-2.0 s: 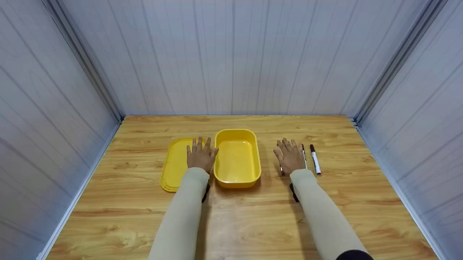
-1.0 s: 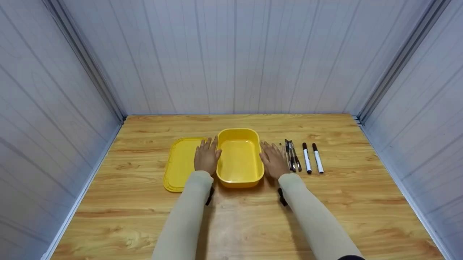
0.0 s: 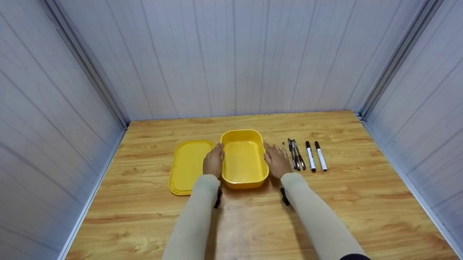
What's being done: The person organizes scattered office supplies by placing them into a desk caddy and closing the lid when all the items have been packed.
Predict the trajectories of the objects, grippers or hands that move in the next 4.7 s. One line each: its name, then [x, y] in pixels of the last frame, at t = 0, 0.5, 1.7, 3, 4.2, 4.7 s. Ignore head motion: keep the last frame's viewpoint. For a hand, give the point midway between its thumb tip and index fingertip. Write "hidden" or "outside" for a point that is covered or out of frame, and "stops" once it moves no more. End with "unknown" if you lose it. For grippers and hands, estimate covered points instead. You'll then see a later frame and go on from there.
right hand: [261, 147] [261, 147] [262, 144] [281, 150] [284, 157] [284, 157]

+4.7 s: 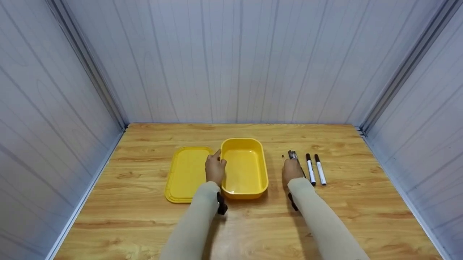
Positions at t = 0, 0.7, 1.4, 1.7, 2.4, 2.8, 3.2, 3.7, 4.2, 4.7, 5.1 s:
slim clear pen with black grip: hidden [283, 171] [283, 171] [280, 169] [282, 165] [282, 165] [281, 165] [276, 166] [272, 165] [265, 166] [262, 164]
right hand: [283, 169] [283, 168] [279, 164] [277, 161] [278, 157] [277, 156] [277, 156] [271, 156] [266, 155] [260, 156] [257, 155]

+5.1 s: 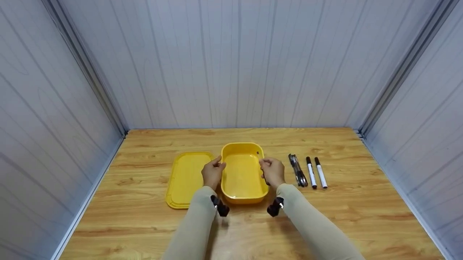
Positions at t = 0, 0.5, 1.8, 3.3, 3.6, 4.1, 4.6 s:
slim clear pen with black grip: [263, 168] [258, 168] [248, 170] [239, 173] [238, 173] [235, 175] [232, 176]
right hand: [257, 159] [253, 159] [243, 161] [236, 169] [235, 170] [230, 174] [227, 175]

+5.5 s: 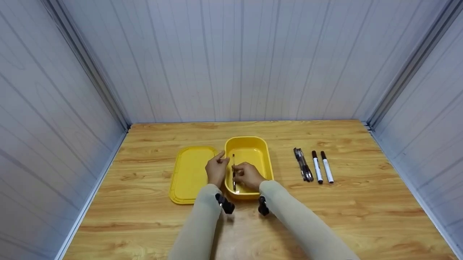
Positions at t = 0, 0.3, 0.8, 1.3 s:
right hand: [230, 172] [229, 171] [230, 165] [245, 147]

